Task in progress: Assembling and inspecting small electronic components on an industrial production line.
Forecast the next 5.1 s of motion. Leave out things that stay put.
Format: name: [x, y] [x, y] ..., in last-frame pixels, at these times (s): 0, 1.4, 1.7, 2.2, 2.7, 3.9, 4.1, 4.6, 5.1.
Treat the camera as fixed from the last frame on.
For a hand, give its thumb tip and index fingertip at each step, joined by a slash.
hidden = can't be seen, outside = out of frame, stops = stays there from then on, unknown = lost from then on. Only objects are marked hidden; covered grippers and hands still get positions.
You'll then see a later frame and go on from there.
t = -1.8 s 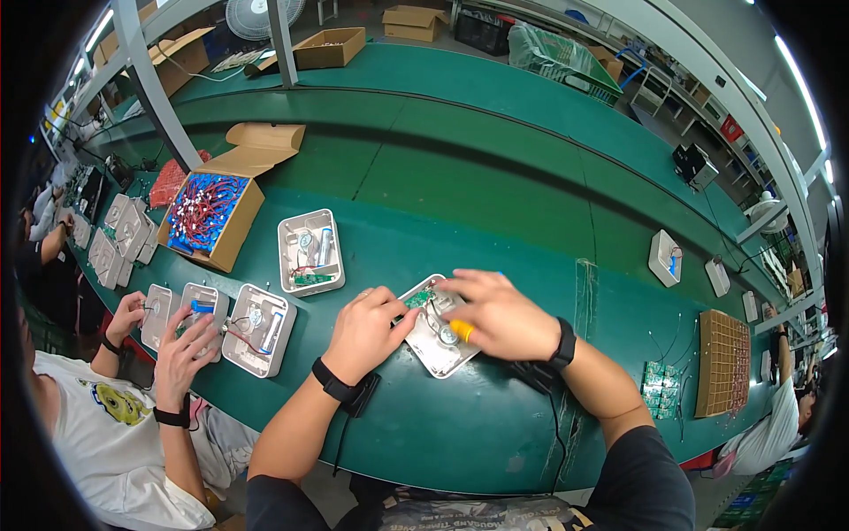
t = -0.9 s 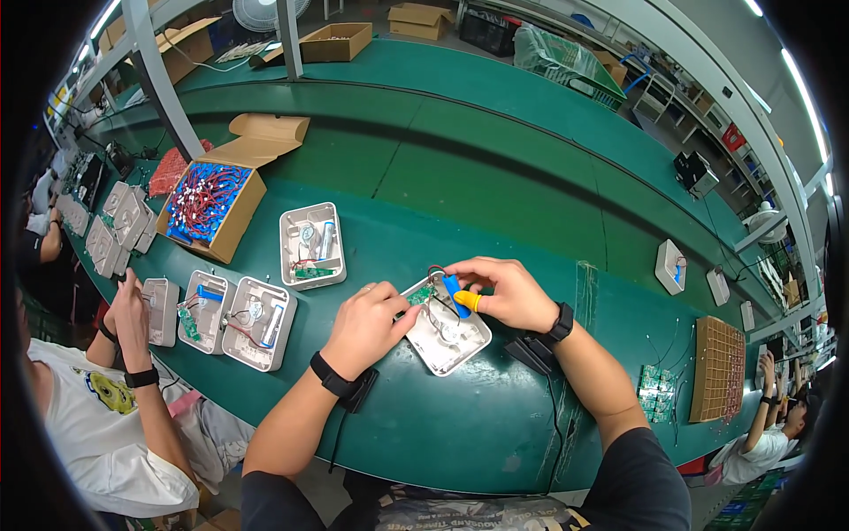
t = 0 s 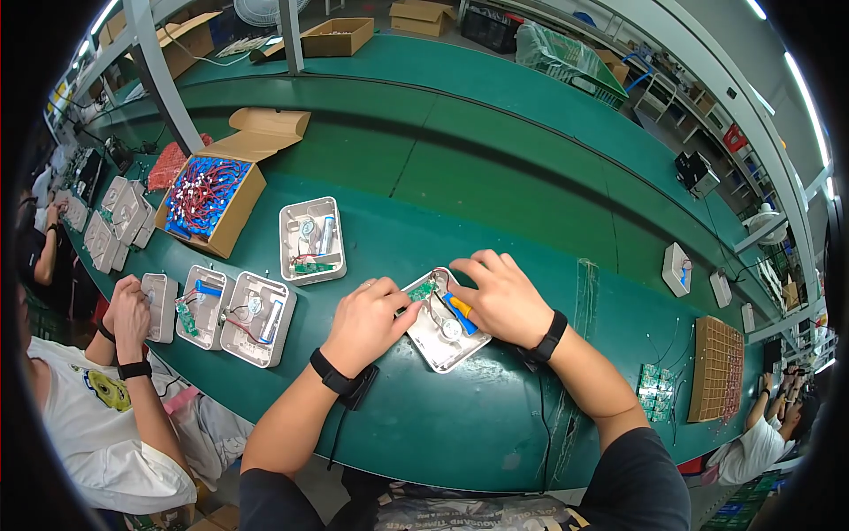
white plastic housing with speaker: [443, 321] [465, 326] [449, 313] [446, 296] [450, 297] [454, 296] [455, 294] [451, 255] [524, 197]
white plastic housing with speaker: [312, 240] [312, 240] [312, 240] [312, 240] [312, 240] [312, 240] [312, 240] [312, 240] [350, 262]
blue battery: [460, 313] [479, 315] [467, 301] [464, 282] [468, 280] [468, 279] [468, 277] [470, 242] [539, 198]
blue battery: [326, 235] [326, 235] [326, 235] [326, 235] [326, 235] [326, 235] [326, 235] [345, 245] [363, 256]
left hand: [416, 307]/[405, 307] [412, 313]/[411, 300] [403, 296]/[407, 285] unknown
right hand: [468, 301]/[451, 283] [479, 301]/[472, 299] [468, 291]/[446, 278] [454, 302]/[441, 296] [460, 293]/[444, 294] [468, 297]/[448, 308] [463, 292]/[444, 297] [482, 246]/[460, 241] [537, 211]/[538, 198]

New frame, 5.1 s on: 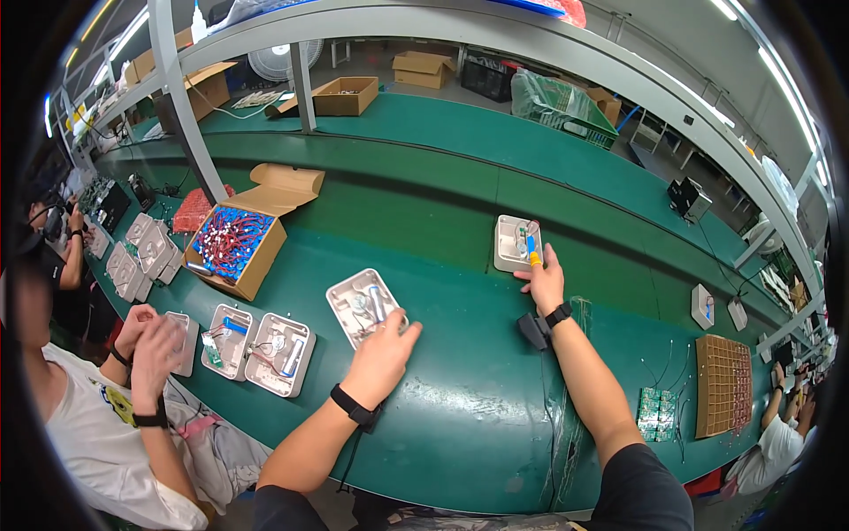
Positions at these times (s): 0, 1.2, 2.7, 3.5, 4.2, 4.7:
white plastic housing with speaker: [517, 246] [609, 267] stops
white plastic housing with speaker: [365, 308] [438, 324] [444, 355] [445, 365] stops
blue battery: [531, 246] [617, 270] stops
blue battery: [377, 303] [456, 335] [460, 307] hidden hidden hidden
green circuit board: hidden [422, 334] [420, 319] [429, 324] [428, 336] [436, 324]
left hand: [398, 345]/[413, 325] [411, 363]/[421, 367] [404, 322]/[403, 320] [430, 359]/[406, 340] [421, 356]/[410, 312] [415, 355]/[410, 316]
right hand: [533, 258]/[534, 245] [459, 351]/[448, 335] [463, 326]/[463, 323] [459, 338]/[451, 326] [459, 338]/[453, 329] [462, 341]/[462, 329]

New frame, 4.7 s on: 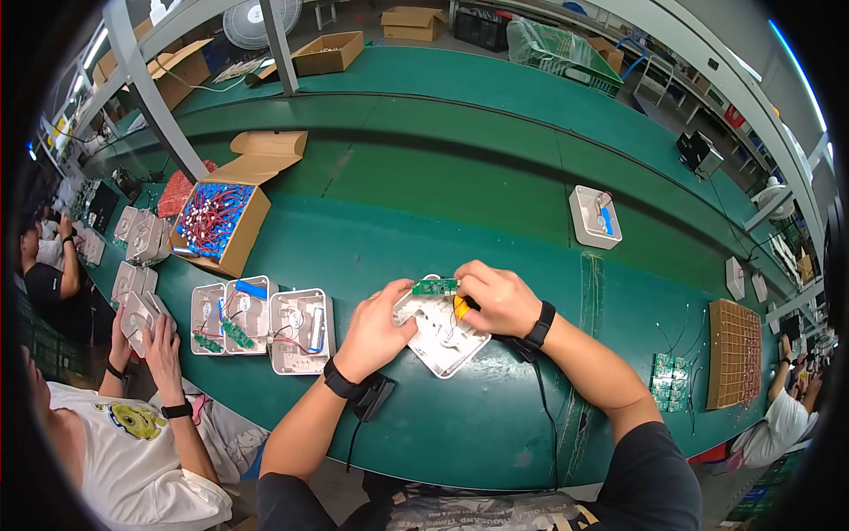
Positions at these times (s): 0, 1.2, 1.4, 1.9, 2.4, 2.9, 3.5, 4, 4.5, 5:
white plastic housing with speaker: [443, 329] [454, 350] [454, 348] [455, 348] [439, 318] [437, 320] [451, 361] [440, 323] stops
blue battery: hidden hidden hidden hidden [443, 265] [443, 265] [467, 294] [461, 293] [461, 302] [463, 307]
green circuit board: [435, 287] [425, 322] [427, 320] [431, 316] [413, 296] [412, 298] [439, 329] [414, 297] [416, 301] [423, 296]
left hand: [413, 321]/[407, 279] [431, 331]/[425, 314] [431, 332]/[423, 324] [430, 328]/[422, 324] [414, 309]/[404, 311] [413, 311]/[402, 314] [430, 337]/[420, 335] [412, 313]/[402, 315] stops
right hand: [465, 304]/[464, 291] [459, 320]/[449, 312] [458, 319]/[450, 315] [461, 313]/[450, 310] [452, 324]/[445, 306] [456, 330]/[443, 313] [474, 302]/[455, 283] [462, 303]/[444, 280] [452, 307]/[436, 291] [455, 309]/[436, 288]

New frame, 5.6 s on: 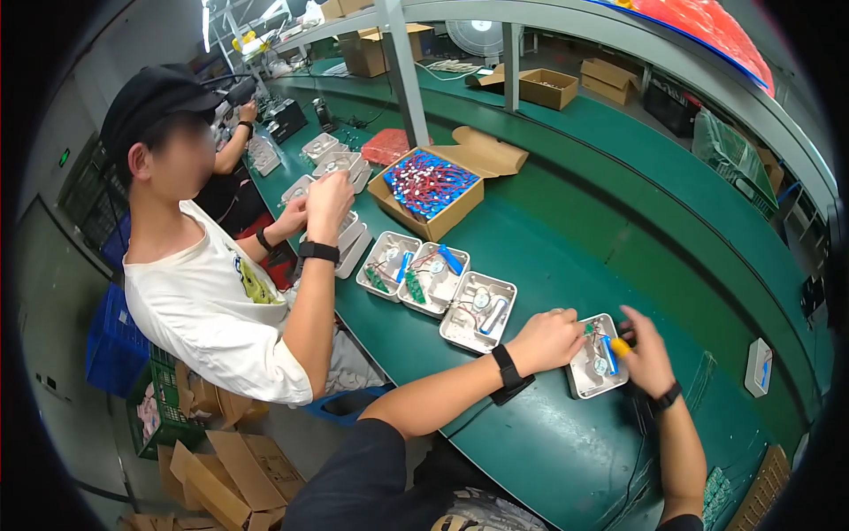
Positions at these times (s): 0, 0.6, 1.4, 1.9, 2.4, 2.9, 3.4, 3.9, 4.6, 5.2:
white plastic housing with speaker: [596, 356] [607, 363] [693, 290] stops
white plastic housing with speaker: [479, 312] [479, 312] [492, 310] [583, 307] [582, 332] [585, 345] [579, 352] [587, 356] stops
blue battery: [609, 356] [625, 371] [701, 299] stops
blue battery: [494, 315] [494, 315] hidden hidden hidden hidden [546, 362] [568, 372] [626, 339] [634, 338]
green circuit board: [589, 329] [620, 329] hidden hidden hidden hidden hidden hidden hidden hidden
green circuit board: hidden hidden hidden hidden [591, 345] [597, 348] [590, 345] [581, 334] [570, 321] [585, 335]
left hand: [583, 339]/[571, 338] [600, 330]/[592, 317] [541, 318]/[547, 309] [575, 354]/[588, 348] [566, 336]/[568, 323] [563, 335]/[570, 326] [556, 340]/[560, 333] [576, 349]/[568, 356] [562, 325]/[555, 318] [581, 331]/[574, 306]
right hand: [613, 352]/[620, 317] [622, 401]/[635, 392] [640, 351]/[654, 320] [601, 342]/[610, 308] [596, 355]/[598, 327] [595, 365]/[591, 341] [592, 360]/[590, 331] [576, 380]/[581, 356] [612, 348]/[606, 332] [602, 357]/[601, 346]

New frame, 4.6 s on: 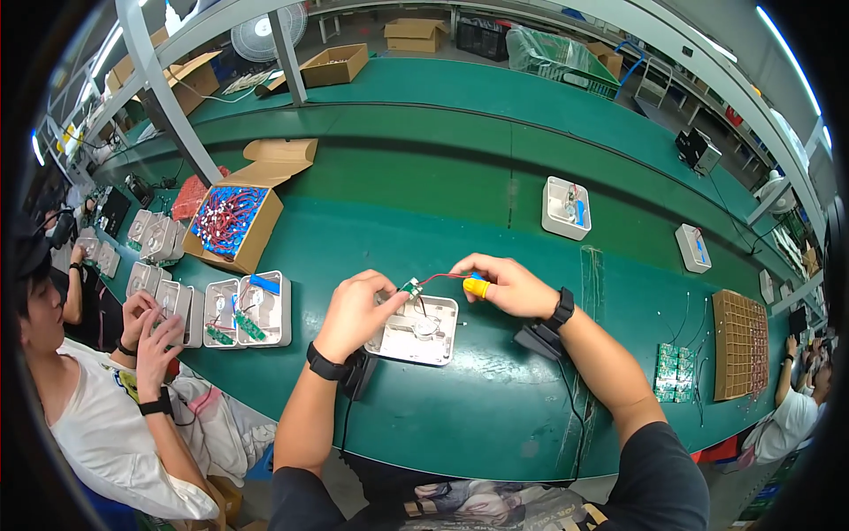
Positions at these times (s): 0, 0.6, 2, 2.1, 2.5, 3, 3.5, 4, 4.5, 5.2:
white plastic housing with speaker: [414, 329] [414, 329] [464, 346] stops
green circuit board: [409, 288] [430, 295] [440, 317] [442, 316] stops
left hand: [401, 296]/[393, 292] [418, 296]/[401, 274] [444, 327]/[440, 300] [444, 326]/[440, 301] [441, 324]/[436, 312] [438, 324]/[430, 320] stops
right hand: [465, 295]/[450, 282] [460, 307]/[451, 298] [479, 318]/[470, 311] stops

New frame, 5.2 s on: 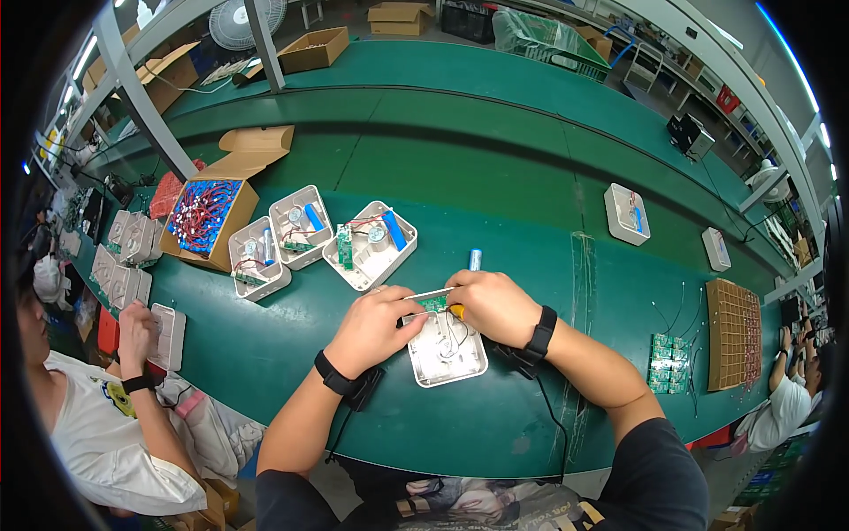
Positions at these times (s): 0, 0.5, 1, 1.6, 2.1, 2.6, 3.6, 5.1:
white plastic housing with speaker: [446, 341] [439, 328] [433, 330] [438, 329] [439, 331] [437, 330] [438, 322] [524, 183]
white plastic housing with speaker: [370, 244] [370, 244] [370, 244] [370, 244] [370, 244] [370, 244] [371, 243] [438, 295]
blue battery: [474, 260] [474, 260] [474, 260] [469, 286] [449, 306] [456, 320] [460, 315] [540, 187]
green circuit board: [344, 247] [344, 247] [344, 247] [344, 247] [344, 247] [344, 247] [343, 239] [415, 275]
left hand: [420, 320]/[417, 311] [410, 315]/[404, 312] [408, 316]/[402, 313] [409, 317]/[402, 315] [409, 316]/[403, 314] [408, 316]/[402, 314] [376, 279]/[368, 279] [406, 279]/[403, 275]
right hand: [462, 309]/[453, 304] [470, 318]/[456, 307] [460, 331]/[436, 323] [476, 287]/[461, 273] [455, 316]/[449, 300] [454, 310]/[445, 296] [471, 365]/[476, 359] [486, 276]/[460, 256]

